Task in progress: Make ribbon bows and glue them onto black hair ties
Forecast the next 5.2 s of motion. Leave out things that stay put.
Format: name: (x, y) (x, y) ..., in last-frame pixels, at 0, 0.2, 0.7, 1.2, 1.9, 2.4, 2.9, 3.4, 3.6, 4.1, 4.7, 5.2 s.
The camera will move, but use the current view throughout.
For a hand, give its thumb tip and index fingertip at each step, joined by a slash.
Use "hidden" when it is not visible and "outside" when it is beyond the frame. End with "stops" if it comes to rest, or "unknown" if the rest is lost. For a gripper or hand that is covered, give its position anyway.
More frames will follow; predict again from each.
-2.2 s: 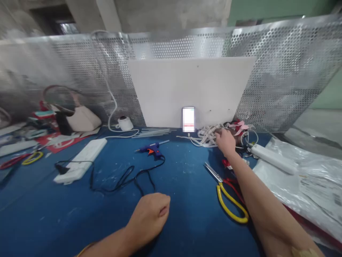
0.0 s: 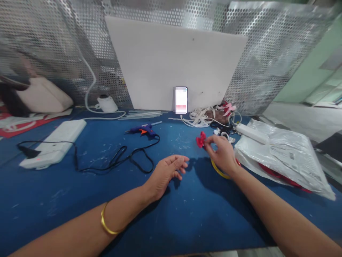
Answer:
red ribbon bow: (201, 140) (184, 162) (182, 165) (183, 165) (181, 167) (178, 167) (185, 170) (184, 170) (185, 166) (182, 170) (186, 170) (186, 172)
left hand: (185, 161)/(188, 164) (186, 163)/(188, 164) (183, 160)/(184, 168) (183, 161)/(181, 168) (185, 163)/(183, 169) (184, 163)/(178, 170) (190, 173)/(187, 173) (187, 171)/(184, 175) (190, 171)/(189, 169) (189, 170)/(189, 176) (191, 175)/(192, 178) (186, 167)/(185, 173)
right hand: (209, 140)/(208, 142) (191, 165)/(190, 167) (184, 168)/(187, 178) (191, 159)/(191, 171) (185, 170)/(188, 182) (186, 175)/(192, 183) (188, 162)/(190, 167) (188, 164)/(188, 167) (189, 161)/(189, 164) (186, 165)/(187, 167) stops

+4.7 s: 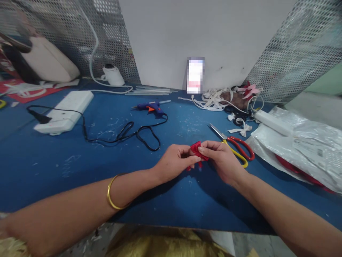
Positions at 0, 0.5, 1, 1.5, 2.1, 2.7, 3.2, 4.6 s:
red ribbon bow: (198, 152) (197, 154) (197, 153) (193, 154) (192, 153) (191, 154) stops
left hand: (202, 159)/(202, 161) (197, 149)/(195, 155) (196, 148)/(195, 152) (195, 147)/(193, 151) (198, 148)/(194, 150) (194, 144)/(193, 148) (196, 145)/(194, 148) (199, 148)/(193, 154)

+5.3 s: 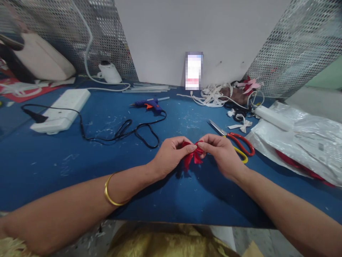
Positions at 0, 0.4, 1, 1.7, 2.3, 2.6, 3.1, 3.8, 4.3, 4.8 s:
red ribbon bow: (192, 153) (192, 154) (196, 148) (195, 153) (198, 147) (196, 147) (196, 147) (198, 149) (199, 152) (199, 149)
right hand: (197, 144)/(199, 148) (198, 146)/(201, 150) (200, 140)/(201, 146) (198, 143)/(201, 151) (194, 152)/(196, 154) (193, 151)/(194, 153) (192, 153)/(194, 151) (194, 148)/(197, 152) (194, 148)/(195, 150) (197, 144)/(196, 148)

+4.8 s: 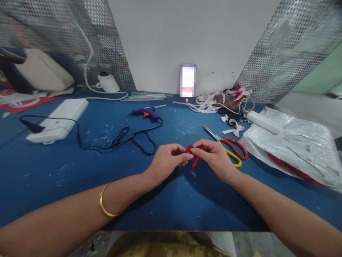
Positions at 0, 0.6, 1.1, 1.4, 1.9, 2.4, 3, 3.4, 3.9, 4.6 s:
red ribbon bow: (193, 154) (195, 158) (195, 159) (188, 151) (189, 154) (186, 158) (184, 160) (183, 160) (190, 152) (193, 162)
left hand: (194, 155)/(189, 158) (195, 159)/(187, 163) (196, 157)/(191, 158) (188, 146)/(186, 150) (190, 150)/(188, 152) (189, 151)/(184, 155) (189, 147)/(186, 154) stops
right hand: (191, 149)/(191, 153) (192, 148)/(193, 154) (190, 149)/(193, 155) (192, 147)/(192, 151) (187, 155)/(190, 157) (186, 162)/(192, 168) (190, 154)/(192, 163) (186, 157)/(190, 163) (188, 150)/(189, 155) (186, 164)/(188, 166)

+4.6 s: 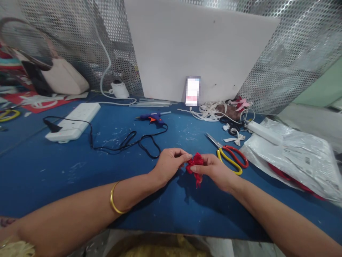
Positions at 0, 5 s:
red ribbon bow: (196, 167) (194, 147)
left hand: (193, 155)/(191, 160) (198, 143)/(195, 146)

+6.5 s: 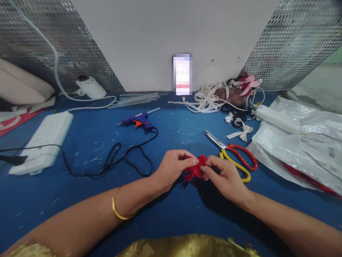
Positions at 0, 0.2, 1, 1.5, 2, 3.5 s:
red ribbon bow: (196, 168) (197, 171) (197, 176) (199, 168) (201, 170) (206, 168)
left hand: (201, 160)/(198, 164) (203, 163)/(200, 165) (203, 173)/(200, 176) (202, 157)/(201, 167) (202, 162)/(199, 168) (205, 171)/(198, 176)
right hand: (203, 167)/(206, 175) (204, 161)/(204, 165) (202, 163)/(206, 170) (203, 159)/(206, 165) (199, 166)/(202, 171) (205, 161)/(205, 165)

